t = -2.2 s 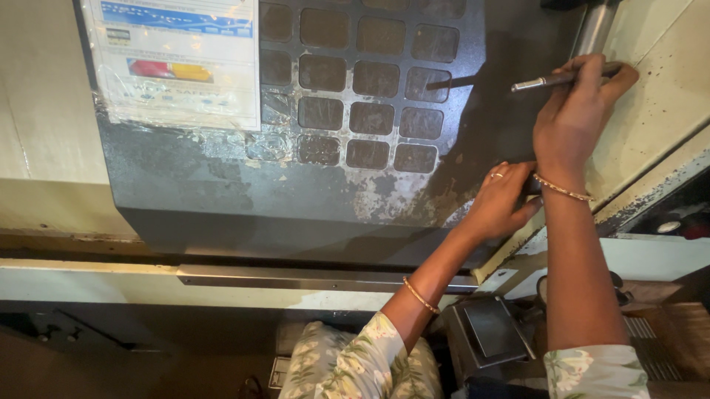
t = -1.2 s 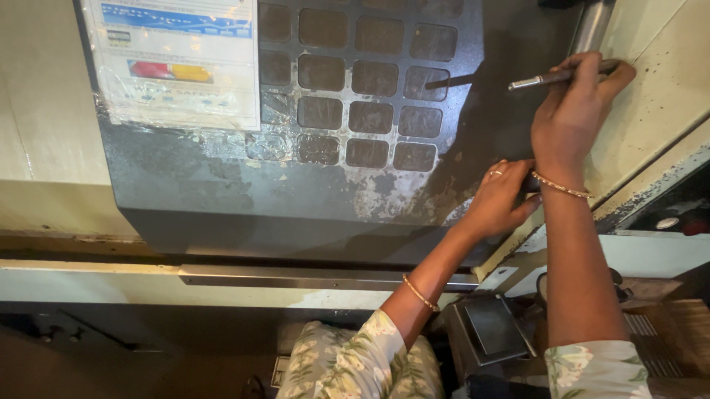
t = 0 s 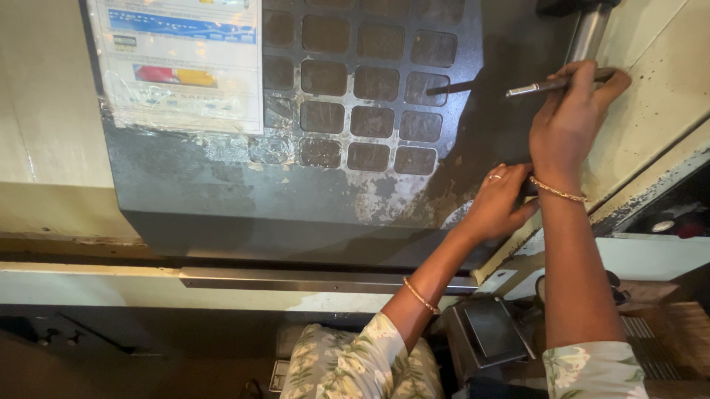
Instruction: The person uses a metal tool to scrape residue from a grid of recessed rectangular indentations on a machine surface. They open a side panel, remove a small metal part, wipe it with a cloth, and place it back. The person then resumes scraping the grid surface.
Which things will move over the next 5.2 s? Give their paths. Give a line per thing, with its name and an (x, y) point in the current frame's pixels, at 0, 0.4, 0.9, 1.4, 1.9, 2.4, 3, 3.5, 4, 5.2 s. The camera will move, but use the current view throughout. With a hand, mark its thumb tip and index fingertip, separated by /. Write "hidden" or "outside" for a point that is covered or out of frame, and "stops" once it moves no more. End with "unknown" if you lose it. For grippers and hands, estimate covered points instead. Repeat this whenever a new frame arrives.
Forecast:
steel rod with machined tip: (559, 83) (560, 84) (560, 84) (560, 86) (557, 90) (554, 95) (551, 97) (550, 99) (549, 103) (548, 109)
right hand: (564, 94)/(563, 83) (562, 90)/(564, 82) (564, 96)/(563, 84) (563, 91)/(563, 84) (560, 97)/(563, 87) (556, 109)/(559, 92) (552, 112)/(558, 93) (552, 114)/(557, 96) (552, 115)/(556, 97) (549, 121)/(554, 101)

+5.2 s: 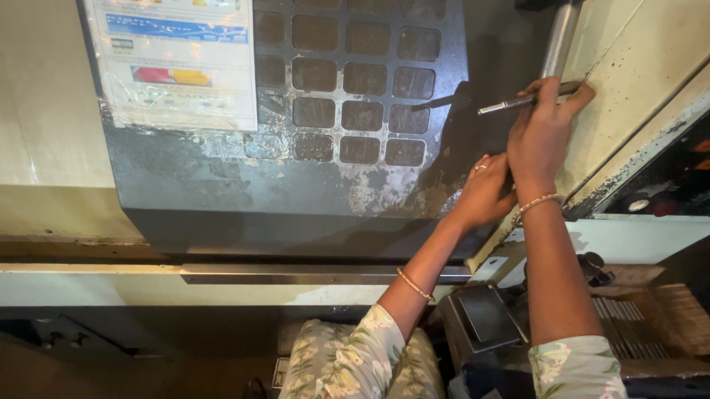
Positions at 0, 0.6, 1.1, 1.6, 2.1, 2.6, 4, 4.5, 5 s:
grey sliding machine door with window grid: (362, 115) (362, 115) (362, 115) (362, 115) (369, 115) (312, 104) (204, 106) (200, 102) (211, 103)
steel rod with machined tip: (529, 100) (529, 101) (529, 101) (531, 106) (538, 114) (522, 183) (407, 187) (376, 146) (402, 138)
left hand: (519, 192)/(516, 156) (519, 193)/(516, 154) (517, 194)/(515, 154) (522, 193)/(521, 154) (519, 192)/(519, 159) (468, 186)/(457, 152) (385, 164)/(363, 162) (386, 165)/(363, 166) (394, 166)/(371, 166)
right hand: (531, 111)/(534, 91) (529, 107)/(533, 93) (528, 106)/(534, 91) (531, 114)/(536, 97) (537, 117)/(545, 102) (516, 195)/(517, 181) (404, 178)/(407, 155) (378, 124)/(375, 128) (417, 122)/(407, 120)

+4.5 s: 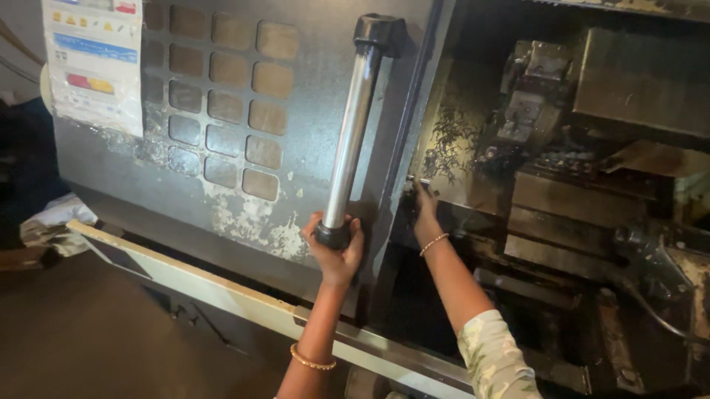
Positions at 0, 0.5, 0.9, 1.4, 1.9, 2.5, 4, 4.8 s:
steel rod with machined tip: (413, 199) (443, 200) (434, 186) (436, 192) (424, 187) (422, 186) (423, 188) (415, 186)
steel rod with machined tip: (417, 180) (417, 180) (427, 182) (457, 205) (420, 213) (416, 226) (440, 197) (485, 330)
left hand: (357, 223)/(325, 218) (365, 226)/(333, 220) (370, 229)/(338, 225) (371, 229)/(338, 224) (368, 229)/(335, 225) (358, 230)/(325, 223) (362, 240)/(326, 228) (353, 213)/(332, 211)
right hand: (417, 179)/(417, 182) (463, 184)/(452, 180) (440, 174)/(442, 172) (453, 197)/(458, 192) (409, 215)/(437, 186) (405, 219)/(435, 188) (428, 186)/(431, 189) (483, 336)/(478, 317)

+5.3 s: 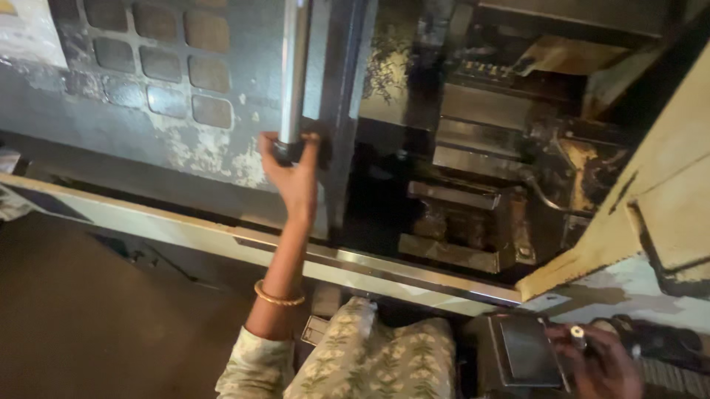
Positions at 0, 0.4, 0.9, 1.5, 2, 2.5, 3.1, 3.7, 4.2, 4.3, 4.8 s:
grey sliding machine door with window grid: (161, 64) (209, 75) (294, 86) (289, 91) stops
steel rod with machined tip: (580, 344) (547, 358) (501, 307) (544, 369) outside (440, 345) (431, 327) (439, 328) (441, 326) (442, 325) (448, 323)
left hand: (314, 134)/(292, 136) (369, 164)/(345, 144) (440, 204)/(444, 161) (439, 206)/(444, 168) (432, 206)/(441, 170) (432, 206)/(442, 167) (428, 206)/(438, 167) stops
right hand: (569, 348)/(575, 331) (550, 367)/(547, 337) (508, 320)/(498, 284) (536, 354)/(553, 347) outside (425, 336)/(431, 333) (414, 327)/(420, 330) (418, 329)/(427, 330) (423, 327)/(431, 326) (422, 327)/(431, 325) (429, 326)/(437, 325)

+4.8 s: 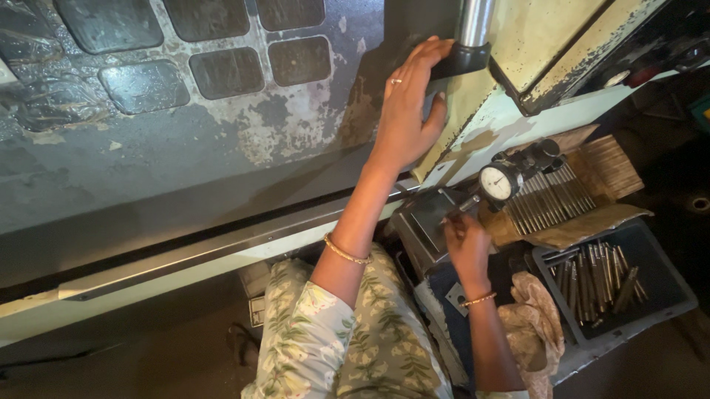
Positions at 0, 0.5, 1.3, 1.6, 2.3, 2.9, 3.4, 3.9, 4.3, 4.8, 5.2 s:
steel rod with machined tip: (459, 211) (464, 211) (535, 267) (522, 276) (420, 290) (412, 297) (410, 298) (412, 307) (420, 308) (444, 309) (539, 303)
light metal gauge plate with keyhole slot: (456, 297) (456, 297) (468, 305) (468, 305) (405, 287) (402, 293) (404, 293) (413, 299) (422, 302) (442, 292) (451, 301)
left hand: (436, 99)/(446, 49) (437, 103)/(449, 48) (458, 309)/(470, 286) (462, 305)/(467, 294) (391, 264)/(400, 276) (388, 271)/(398, 282) (389, 269)/(397, 283) (403, 276)/(410, 288) (415, 275)/(420, 288) (449, 279)/(447, 291) (450, 284)/(447, 281)
right hand: (446, 222)/(450, 219) (443, 222)/(452, 217) (529, 275)/(524, 268) (515, 281)/(513, 270) (421, 296)/(425, 284) (414, 302)/(418, 290) (416, 306)/(420, 293) (417, 309)/(417, 309) (418, 324)/(422, 309) (437, 316)/(438, 315) (514, 298)/(521, 304)

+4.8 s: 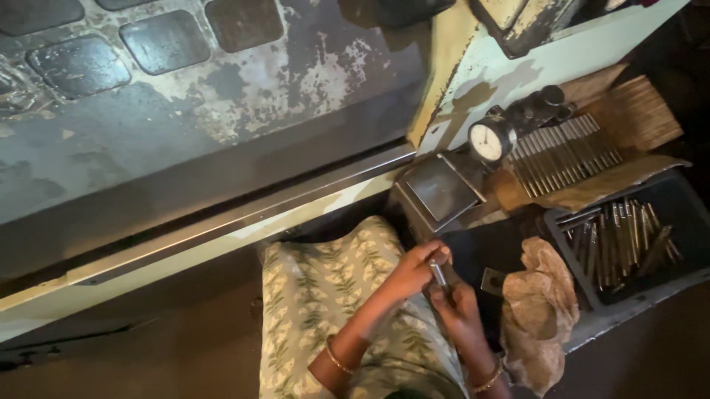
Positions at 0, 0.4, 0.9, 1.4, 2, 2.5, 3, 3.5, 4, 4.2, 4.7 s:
steel rod with machined tip: (442, 282) (540, 272) (551, 274) (526, 268) (426, 271) (405, 273) (404, 280) (411, 284) (451, 281) (479, 289) (633, 146)
light metal gauge plate with keyhole slot: (438, 264) (454, 272) (472, 250) stops
dark metal gauge plate: (494, 282) (494, 282) (492, 280) (491, 279) (404, 262) (395, 268) (400, 277) (411, 279) (448, 277) (464, 265) (485, 275)
left hand: (444, 251)/(444, 263) (452, 255)/(449, 253) (481, 296)/(493, 269) (477, 298)/(483, 271) (391, 242)/(403, 254) (383, 245)/(395, 259) (389, 248)/(399, 265) (402, 250)/(408, 268) (445, 255)/(450, 269) (457, 252)/(463, 261) (486, 286)/(482, 264)
right hand: (434, 289)/(436, 288) (514, 267)/(521, 273) (522, 269)/(532, 275) (505, 267)/(511, 266) (427, 276)/(426, 262) (405, 278)/(408, 269) (408, 284)/(409, 286) (424, 287)/(419, 303) (442, 287)/(445, 296) (462, 281)/(462, 292) (622, 150)/(628, 146)

